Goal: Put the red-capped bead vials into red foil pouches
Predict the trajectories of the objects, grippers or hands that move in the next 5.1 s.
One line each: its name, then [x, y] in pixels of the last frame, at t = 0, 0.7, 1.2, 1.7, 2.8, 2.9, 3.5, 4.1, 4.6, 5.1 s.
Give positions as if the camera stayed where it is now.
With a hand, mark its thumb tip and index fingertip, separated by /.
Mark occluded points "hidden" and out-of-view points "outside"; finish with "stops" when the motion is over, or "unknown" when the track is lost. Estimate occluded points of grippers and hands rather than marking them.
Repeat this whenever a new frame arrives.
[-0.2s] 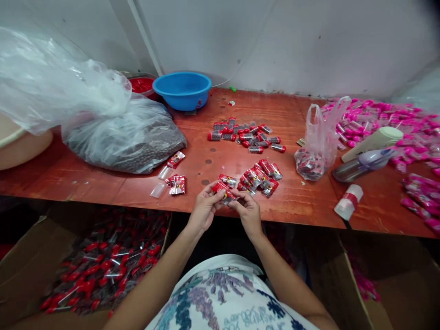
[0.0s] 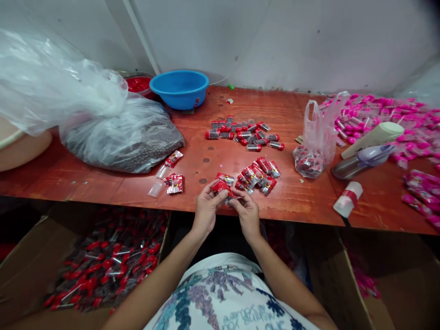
bunch of vials in red pouches: [256, 176] [253, 175] [263, 188] [294, 248] hidden hidden hidden hidden hidden hidden
bunch of red-capped bead vials: [245, 134] [245, 134] [245, 134] [245, 134] [245, 134] [241, 135] [225, 129] stops
left hand: [227, 192]/[220, 181] [232, 191]/[213, 167] [267, 208]/[260, 178] [288, 246]/[310, 249] [137, 244]/[140, 238] [136, 237]/[140, 230] [170, 189]/[168, 185] [169, 189]/[169, 184] [163, 195]/[160, 183] [146, 201]/[144, 188]
right hand: [231, 201]/[232, 192] [259, 177]/[267, 160] [268, 190]/[269, 176] [294, 251]/[300, 244] [239, 150]/[244, 140] [246, 137]/[253, 130] [212, 177]/[215, 165] [176, 183]/[177, 179] [180, 177]/[179, 177] [180, 209]/[184, 208]

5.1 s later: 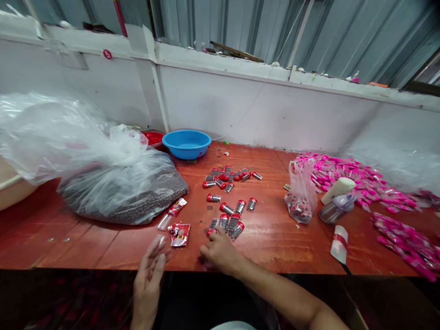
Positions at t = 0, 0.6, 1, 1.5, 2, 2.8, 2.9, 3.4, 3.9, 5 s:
stack of red foil pouches: [188, 239] [189, 250] [194, 246] [200, 250] [199, 248] [199, 245] [200, 247] [202, 246] [196, 255] [197, 268]
bunch of red-capped bead vials: [230, 177] [225, 177] [225, 178] [225, 177] [226, 173] [224, 182] [224, 190] [232, 199] stops
left hand: [164, 258]/[158, 241] [192, 243]/[197, 240] [196, 241]/[192, 229] [198, 239]/[197, 232] [201, 234]/[198, 231] [204, 233]/[198, 230] [204, 235]/[198, 231] [205, 236]/[201, 229] [202, 252]/[194, 236] [206, 267]/[205, 259]
right hand: [196, 266]/[200, 264] [221, 180]/[217, 181] [223, 182]/[221, 183] [225, 183]/[222, 178] [211, 198]/[211, 195] [213, 190]/[212, 181] [217, 197]/[215, 188] [239, 184]/[239, 179] [204, 266]/[207, 264] [217, 249]/[211, 250]

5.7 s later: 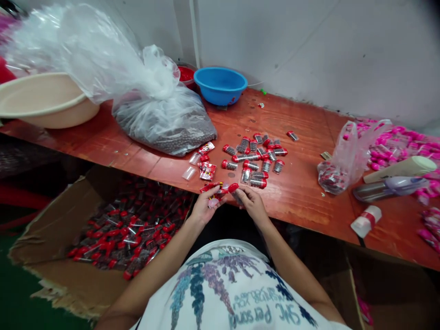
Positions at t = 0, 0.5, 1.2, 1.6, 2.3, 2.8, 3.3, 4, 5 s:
stack of red foil pouches: [213, 192] [217, 189] [219, 193] [220, 190] [219, 191] [223, 188] [233, 189] [239, 199] [248, 199]
red-capped bead vial: [236, 192] [240, 197] [238, 197] [237, 197] [238, 198] [240, 196] [249, 195] [253, 198] [262, 202]
red foil pouch: hidden hidden hidden hidden hidden [232, 186] [241, 189] [249, 195] [259, 200]
left hand: [220, 188]/[220, 185] [228, 192]/[224, 181] [233, 197]/[223, 178] [234, 196]/[225, 178] [230, 189]/[227, 188] [239, 197]/[234, 187] [249, 200]/[244, 195] [254, 206]/[249, 197] [263, 212]/[256, 197]
right hand: [238, 191]/[234, 190] [241, 196]/[236, 196] [238, 202]/[233, 196] [237, 204]/[233, 193] [242, 202]/[238, 192] [243, 204]/[246, 188] [250, 204]/[255, 191] [255, 210]/[258, 199] [260, 215]/[263, 196]

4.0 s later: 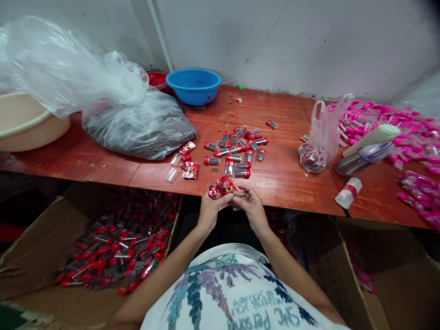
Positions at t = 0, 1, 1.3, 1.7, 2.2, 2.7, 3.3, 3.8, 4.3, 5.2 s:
stack of red foil pouches: [218, 191] [226, 189] [224, 193] [225, 192] [216, 191] [211, 190] [213, 187] [214, 180] [216, 181] [222, 189]
red-capped bead vial: [232, 188] [253, 190] [261, 180] [278, 171] stops
red-capped bead vial: [242, 172] [242, 172] [242, 172] [242, 172] [242, 172] [242, 182] [234, 188] [233, 188] [234, 187] [268, 176]
red foil pouch: [226, 185] [249, 188] [261, 179] [277, 170] stops
red foil pouch: hidden hidden hidden hidden hidden hidden [219, 187] [219, 179] [222, 180] [267, 175]
left hand: [233, 195]/[229, 188] [242, 199]/[235, 186] [233, 193]/[230, 185] [233, 190]/[230, 185] [223, 185]/[220, 184] [214, 181]/[211, 181] [217, 178]/[215, 178] [226, 181]/[222, 180] [231, 187]/[226, 183] [230, 189]/[223, 180]
right hand: [234, 199]/[238, 188] [240, 203]/[241, 184] [262, 188]/[262, 178] [246, 192]/[248, 183] [235, 182]/[230, 176] [240, 186]/[240, 177] [233, 193]/[234, 182] [230, 194]/[234, 184] [232, 196]/[234, 184] [269, 181]/[271, 173]

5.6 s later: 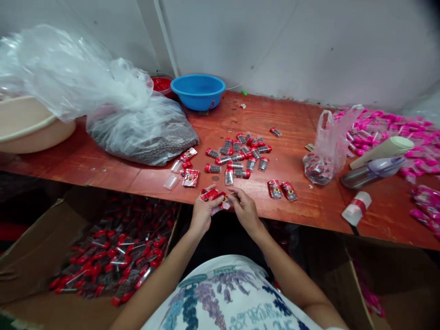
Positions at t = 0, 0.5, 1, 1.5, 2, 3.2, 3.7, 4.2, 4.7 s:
stack of red foil pouches: [214, 197] [201, 196] [204, 196] [206, 192] [205, 190] [210, 194] [216, 197] [222, 204] [223, 202]
red-capped bead vial: [229, 175] [227, 177] [229, 195] [229, 195] [227, 200] [234, 202] [234, 201] [234, 199] [265, 188]
red foil pouch: hidden hidden hidden [211, 189] [210, 189] [218, 192] [223, 194] [230, 196] [265, 188]
left hand: [225, 197]/[216, 185] [209, 189]/[205, 188] [212, 188]/[208, 186] [217, 193]/[209, 184] [218, 194]/[209, 189] [219, 194]/[213, 190] [230, 202]/[223, 197] [234, 206]/[231, 197] [231, 198]/[225, 187]
right hand: [230, 198]/[226, 189] [226, 178]/[228, 172] [228, 202]/[228, 188] [228, 204]/[227, 189] [228, 208]/[226, 192] [233, 207]/[232, 196] [232, 207]/[235, 199] [238, 206]/[236, 193] [244, 201]/[244, 194]

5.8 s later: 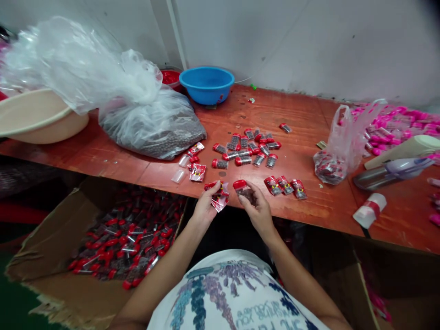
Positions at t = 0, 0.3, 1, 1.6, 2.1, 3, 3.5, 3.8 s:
stack of red foil pouches: [217, 194] [219, 195] [217, 191] [220, 198] [219, 195] [223, 194] [225, 196] [227, 197]
red-capped bead vial: [244, 190] [243, 192] [241, 195] [243, 196] [243, 199] [245, 198] [243, 201] [241, 199]
left hand: [221, 184]/[220, 183] [224, 185]/[222, 185] [228, 185]/[222, 183] [225, 185]/[222, 186] [228, 184]/[223, 186] [241, 202]/[233, 192] [240, 204]/[235, 195] [242, 203]/[238, 197]
right hand: [242, 197]/[245, 181] [241, 199]/[242, 184] [239, 202]/[241, 190] [242, 205]/[245, 191] [241, 207]/[242, 193] [244, 208]/[246, 192] [242, 210]/[242, 194] [240, 209]/[239, 191]

